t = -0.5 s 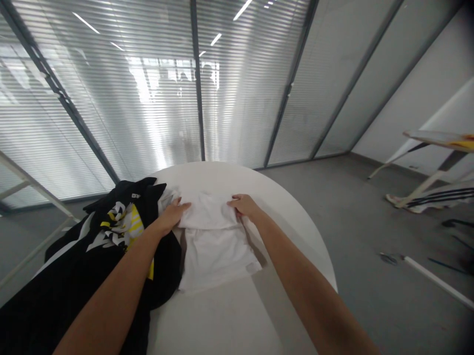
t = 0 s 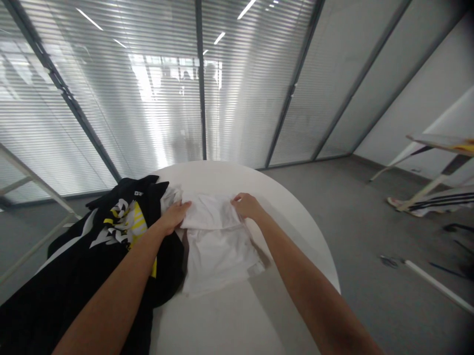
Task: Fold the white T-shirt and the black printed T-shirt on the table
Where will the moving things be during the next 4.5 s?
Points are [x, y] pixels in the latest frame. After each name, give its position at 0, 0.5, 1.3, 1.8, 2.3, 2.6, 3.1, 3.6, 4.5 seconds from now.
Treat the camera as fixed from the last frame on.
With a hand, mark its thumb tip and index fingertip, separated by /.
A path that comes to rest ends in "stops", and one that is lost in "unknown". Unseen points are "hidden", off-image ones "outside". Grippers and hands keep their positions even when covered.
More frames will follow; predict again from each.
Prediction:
white T-shirt: [218, 240] [218, 240] [217, 240] [218, 240] [218, 240] [216, 228] [214, 208] [213, 228] [215, 221]
left hand: [193, 203]/[194, 202] [192, 202]/[193, 200] [192, 201]/[193, 199] [193, 203]/[190, 197] [194, 203]/[193, 200] [192, 201]/[192, 196] [187, 199]/[186, 192] [184, 220]/[186, 221] [192, 204]/[192, 196]

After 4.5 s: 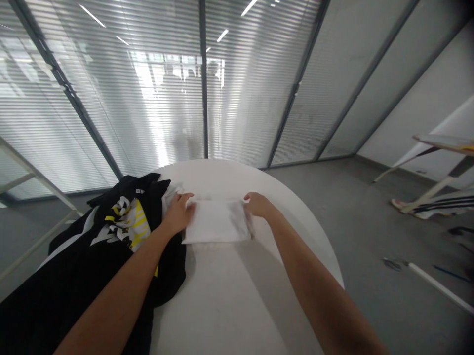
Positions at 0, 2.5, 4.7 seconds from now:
white T-shirt: [217, 221] hidden [300, 202]
black printed T-shirt: [117, 247] [117, 247] [122, 263]
left hand: [194, 203]/[194, 195] [186, 211]/[187, 205] [130, 186]/[129, 192]

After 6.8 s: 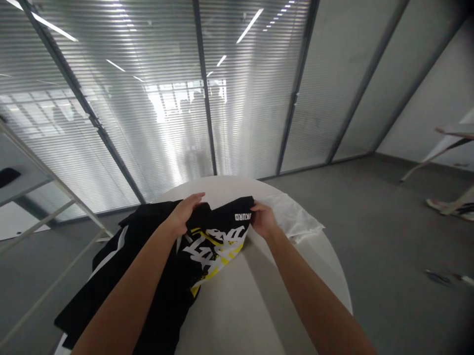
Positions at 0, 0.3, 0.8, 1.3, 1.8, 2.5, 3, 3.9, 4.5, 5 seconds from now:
black printed T-shirt: [199, 256] [199, 257] [194, 262] [194, 263] [186, 261] [181, 251] [186, 254] [206, 211] [207, 145] [209, 289]
left hand: [206, 200]/[207, 196] [212, 221]/[213, 228] [209, 220]/[213, 219] [204, 223]/[204, 216] [194, 208]/[196, 210] [158, 198]/[154, 194] [139, 204]/[137, 200] [164, 142]/[157, 142] [116, 125]/[112, 127] unknown
right hand: [253, 210]/[249, 203] [256, 212]/[253, 209] [228, 222]/[229, 210] [235, 214]/[233, 211] [246, 233]/[247, 233] [263, 189]/[265, 185] [288, 160]/[287, 160] [261, 150]/[259, 147] [317, 98]/[315, 89] [340, 342]/[306, 325]

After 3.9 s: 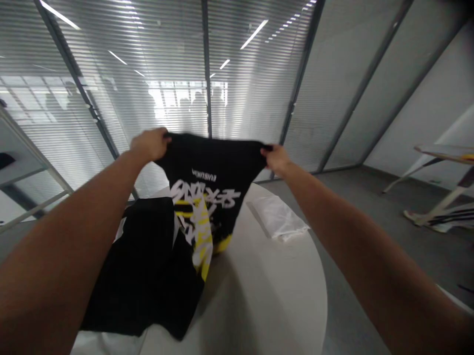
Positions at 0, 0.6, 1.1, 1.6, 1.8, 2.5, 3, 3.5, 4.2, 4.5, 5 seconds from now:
black printed T-shirt: [204, 207] [211, 147] [205, 274] [205, 268] [205, 266] [203, 257] [207, 256] [210, 252] [209, 245] [206, 245] [204, 246]
left hand: [170, 141]/[163, 140] [134, 123]/[126, 124] unknown
right hand: [257, 155]/[255, 152] [305, 115]/[304, 108] [312, 314]/[286, 304] [257, 203]/[257, 201] [251, 202]/[256, 198] [265, 189]/[264, 188] [273, 202]/[275, 199] [242, 193]/[242, 190] [243, 190]/[245, 190] [233, 189]/[234, 184] [219, 202]/[220, 196]

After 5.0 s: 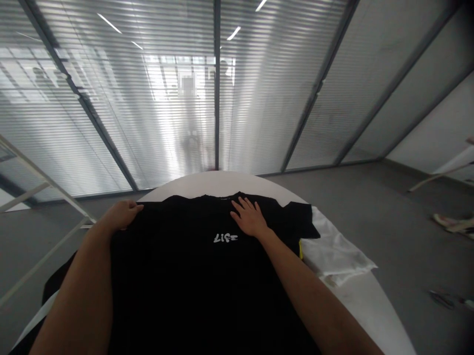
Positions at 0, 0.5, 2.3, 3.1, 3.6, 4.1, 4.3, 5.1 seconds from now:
black printed T-shirt: [211, 278] [202, 284] [202, 281] [208, 284] [220, 288] [218, 291] [223, 296] [224, 291]
left hand: [145, 206]/[139, 213] [147, 201]/[142, 210] [178, 207]/[177, 207] [189, 213]/[189, 205] [200, 225]/[196, 211] [199, 229]/[196, 213] [199, 229]/[196, 214] [205, 237]/[208, 226]
right hand: [232, 212]/[233, 201] [203, 208]/[201, 196] [190, 199]/[193, 193] [195, 233]/[200, 217] [210, 250]/[210, 231] [221, 255]/[214, 242] [265, 216]/[258, 209] [302, 213]/[302, 206]

